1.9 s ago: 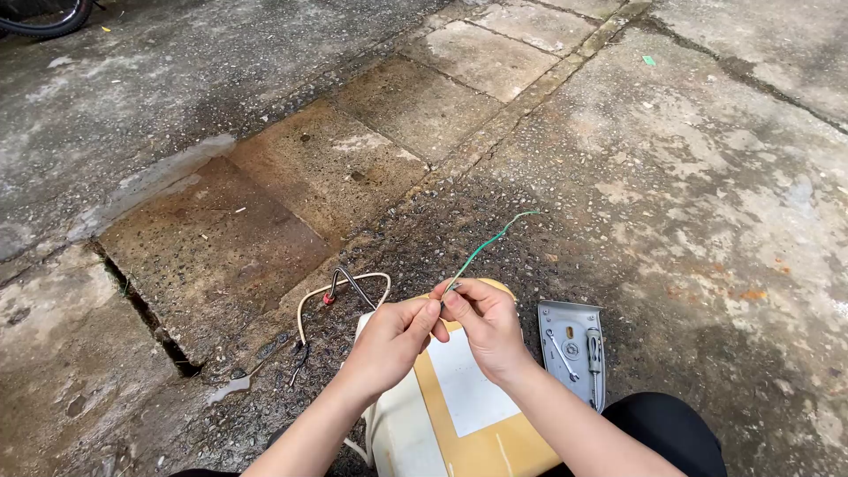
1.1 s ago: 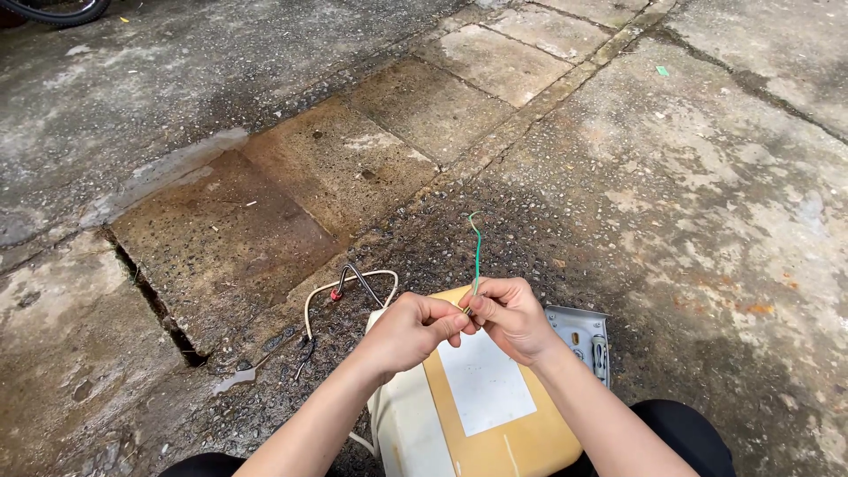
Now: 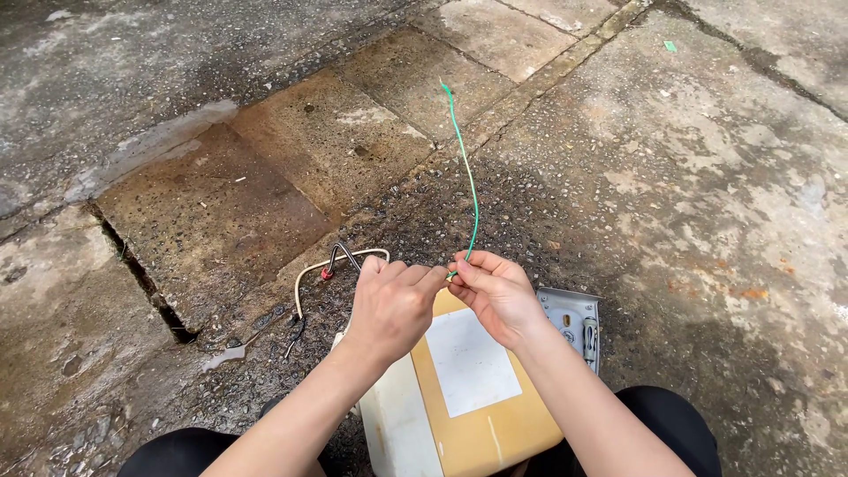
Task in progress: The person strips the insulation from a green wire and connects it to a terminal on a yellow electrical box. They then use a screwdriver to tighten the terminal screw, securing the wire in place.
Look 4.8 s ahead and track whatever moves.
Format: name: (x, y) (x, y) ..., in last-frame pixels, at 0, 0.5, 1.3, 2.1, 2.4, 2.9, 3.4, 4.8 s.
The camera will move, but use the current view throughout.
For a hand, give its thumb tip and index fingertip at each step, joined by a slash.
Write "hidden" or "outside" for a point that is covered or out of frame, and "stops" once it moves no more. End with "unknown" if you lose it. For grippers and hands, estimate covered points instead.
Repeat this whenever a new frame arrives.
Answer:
white power cord with green wire end: (474, 232) (489, 269) (490, 271) (476, 249) (472, 243) (498, 300) (500, 230) (451, 239)
left hand: (432, 278)/(441, 278) (459, 296)/(454, 325) (480, 314)/(487, 336) (431, 270)/(435, 276) (431, 268)/(428, 282) (476, 376)/(469, 405) (463, 275)/(466, 274) (382, 256)/(390, 265)
right hand: (460, 263)/(455, 256) (469, 290)/(470, 277) (484, 291)/(483, 288) (463, 258)/(460, 257) (463, 250)/(459, 248) (497, 346)/(486, 339) (471, 238)/(467, 238) (472, 218)/(464, 224)

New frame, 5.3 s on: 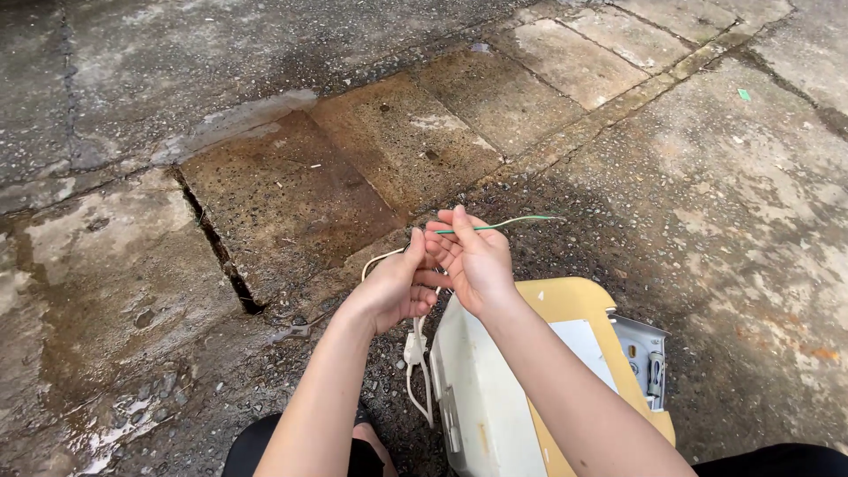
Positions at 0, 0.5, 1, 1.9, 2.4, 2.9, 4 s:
white power cord with green wire end: (448, 232) (375, 274) (362, 271) (369, 280) (382, 290) stops
left hand: (421, 224)/(447, 270) (347, 257)/(367, 268) (363, 263)/(380, 273) (376, 275)/(390, 288) (396, 285)/(411, 294) (391, 285)/(408, 290) (420, 297)/(412, 298)
right hand: (459, 208)/(441, 217) (456, 288)/(453, 273) (450, 289)/(451, 293) (452, 298)/(456, 304) (443, 305)/(444, 299) (441, 306)/(446, 300) (445, 298)/(447, 298)

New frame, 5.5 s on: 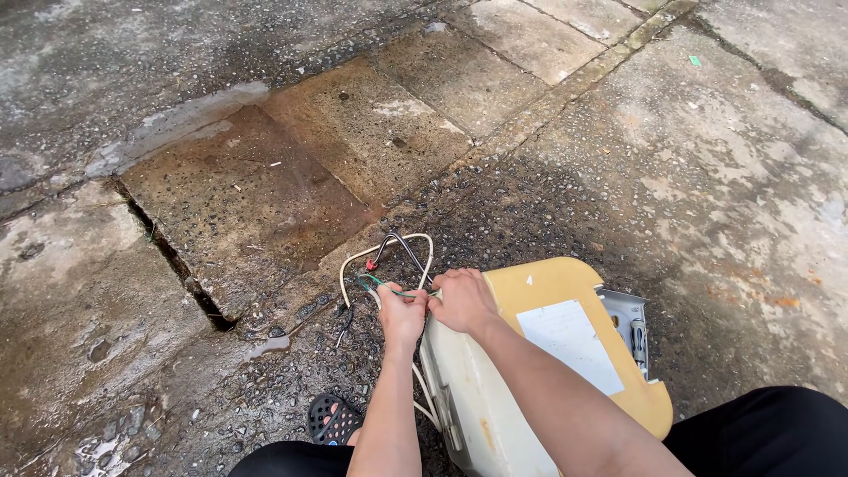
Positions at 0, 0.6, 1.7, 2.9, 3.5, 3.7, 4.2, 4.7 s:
left hand: (419, 295)/(399, 290) (420, 292)/(397, 294) (425, 288)/(428, 293) (415, 293)/(408, 297) (418, 293)/(411, 294) stops
right hand: (433, 299)/(435, 292) (435, 297)/(436, 290) (433, 294)/(434, 294) (435, 297)/(432, 295) (431, 292)/(430, 280) (520, 260)/(520, 253) (550, 266)/(595, 288) (553, 266)/(598, 290)

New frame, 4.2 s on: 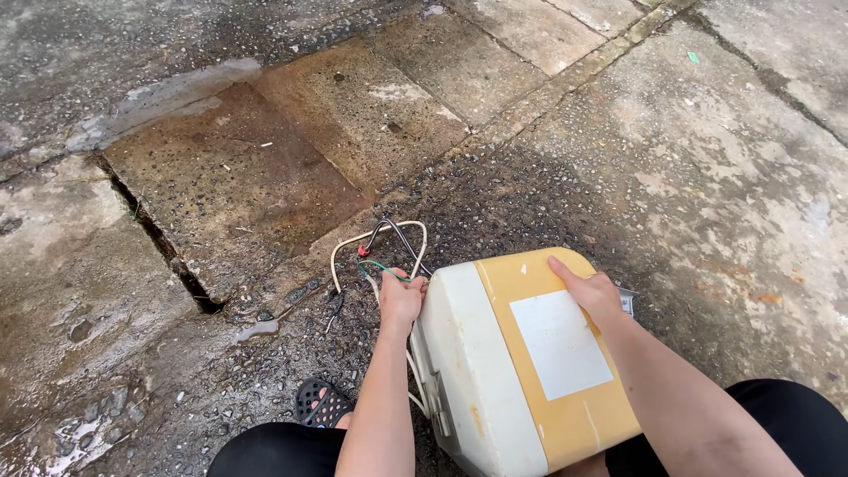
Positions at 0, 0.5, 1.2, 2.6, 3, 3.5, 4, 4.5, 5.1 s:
white power cord with green wire end: (382, 269) (378, 273) (387, 271) (392, 271) (391, 268) (387, 275) (402, 277) (407, 280) (408, 280)
left hand: (419, 279)/(407, 276) (418, 275)/(403, 278) (427, 278)/(414, 280) (426, 276)/(427, 282) (424, 278)/(421, 282) (417, 269)/(428, 277) (399, 269)/(399, 273) (394, 260)/(406, 270) (395, 265)/(409, 272)
right hand: (542, 259)/(586, 282) (545, 259)/(589, 284) (567, 275)/(588, 297) (585, 274)/(613, 277) (435, 310)/(436, 277) (423, 286)/(428, 284) (425, 286)/(426, 290) stops

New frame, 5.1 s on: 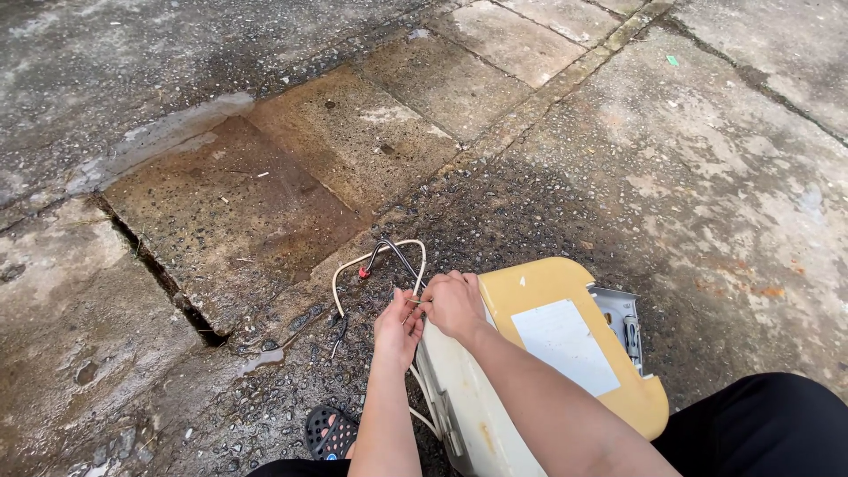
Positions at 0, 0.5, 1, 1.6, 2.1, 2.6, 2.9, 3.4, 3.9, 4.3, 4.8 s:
white power cord with green wire end: (412, 301) (413, 295) (392, 293) (378, 299) (373, 304) (370, 309) (372, 305) (373, 301) (380, 296) (385, 293) (392, 294)
left hand: (399, 287)/(413, 292) (414, 295)/(418, 294) (382, 289)/(379, 291) (412, 301)/(389, 295) (400, 298)/(381, 302) (403, 302)/(392, 306) (407, 302)/(396, 304) (424, 305)/(404, 302) (426, 295)/(403, 296) (428, 300)/(406, 296) (427, 300)/(417, 298)
right hand: (427, 305)/(425, 307) (423, 309)/(424, 309) (422, 306)/(426, 303) (424, 306)/(427, 310) (423, 312)/(423, 301) (423, 311)/(423, 299) (420, 314)/(420, 300) (539, 271)/(535, 263) (597, 300)/(591, 304) (606, 307)/(590, 305) (609, 308)/(592, 305)

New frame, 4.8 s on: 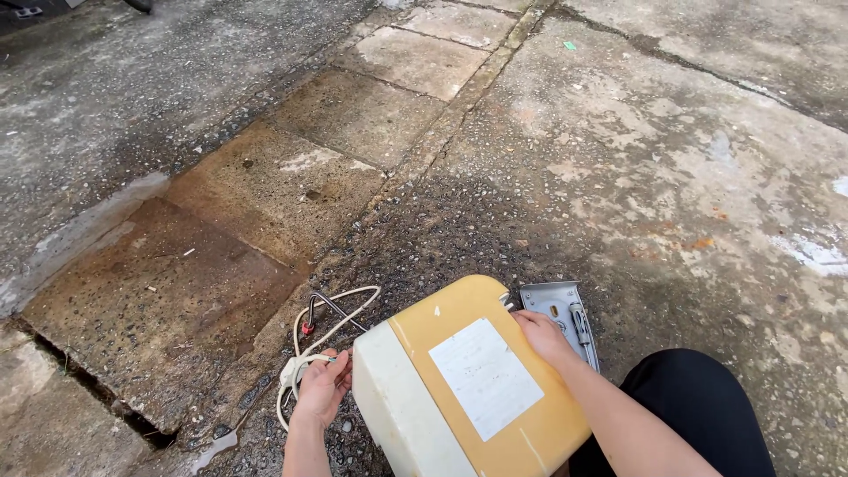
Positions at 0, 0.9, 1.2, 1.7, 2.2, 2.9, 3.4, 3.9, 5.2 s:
white power cord with green wire end: (307, 359) (309, 358) (305, 367) (299, 370) (310, 361) (307, 380) (308, 385) (303, 383) (421, 271)
yellow and white electrical box: (470, 384) (470, 385) (471, 384) (473, 381) (470, 386) (469, 385) (471, 386) (471, 386) (490, 357)
left hand: (345, 355)/(336, 354) (351, 350)/(353, 347) (324, 347)/(342, 347) (339, 349)/(340, 349) (346, 346)/(347, 351) (336, 354)/(336, 359) (329, 358)/(337, 366) (336, 355)/(322, 370) (447, 278)/(444, 259)
right hand: (519, 317)/(508, 316) (518, 318)/(508, 318) (517, 317)/(508, 317) (515, 316)/(506, 312) (513, 312)/(508, 313) (513, 314)/(507, 310) (513, 315)/(507, 308) (514, 315)/(508, 310) (478, 253)/(472, 254)

